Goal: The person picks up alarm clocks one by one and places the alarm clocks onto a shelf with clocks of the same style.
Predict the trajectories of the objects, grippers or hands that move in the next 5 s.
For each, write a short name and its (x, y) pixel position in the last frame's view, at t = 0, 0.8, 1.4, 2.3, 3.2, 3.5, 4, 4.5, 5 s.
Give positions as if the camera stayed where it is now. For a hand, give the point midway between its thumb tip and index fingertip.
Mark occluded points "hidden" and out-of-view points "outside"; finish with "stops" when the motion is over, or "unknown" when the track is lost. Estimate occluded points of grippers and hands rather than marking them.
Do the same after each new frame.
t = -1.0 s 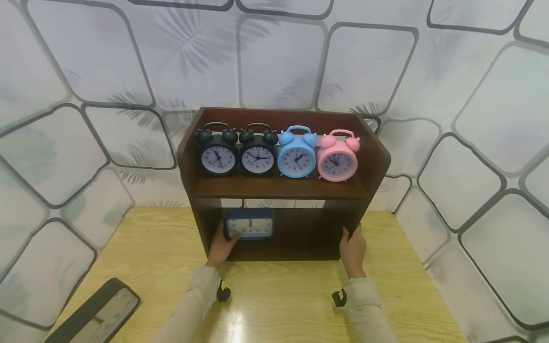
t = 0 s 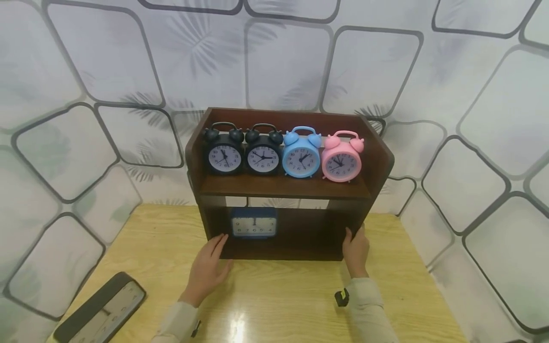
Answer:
black rectangular alarm clock: (102, 311) (102, 311) (100, 309) (113, 300) (117, 300) (118, 300) (124, 292) stops
left hand: (229, 245) (156, 260) (133, 274) (140, 271) (113, 286) (98, 297) (111, 302) (121, 300) (132, 301)

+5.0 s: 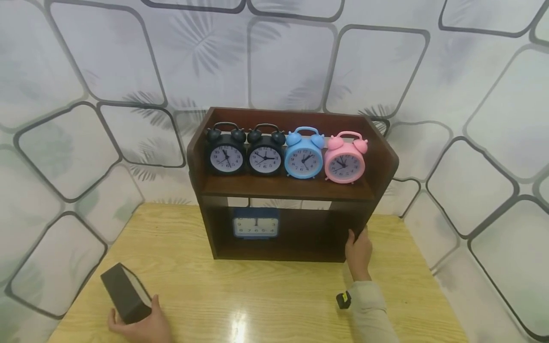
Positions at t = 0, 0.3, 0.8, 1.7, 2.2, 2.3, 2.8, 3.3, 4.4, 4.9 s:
black rectangular alarm clock: (127, 293) (129, 290) (129, 289) (129, 288) (128, 289) (128, 289) (140, 284) (161, 282) (227, 255) (271, 235)
left hand: (133, 300) (131, 305) (126, 301) (124, 307) (123, 309) (123, 309) (132, 304) (153, 294) (220, 262) (262, 239)

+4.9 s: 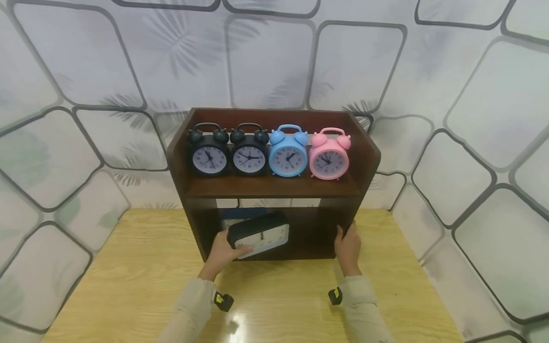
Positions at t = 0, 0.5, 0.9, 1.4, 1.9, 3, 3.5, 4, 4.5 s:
black rectangular alarm clock: (259, 235) (290, 225) (298, 223) stops
left hand: (251, 239) (279, 225) (288, 227) (294, 226) (293, 226) (282, 229) (280, 232) stops

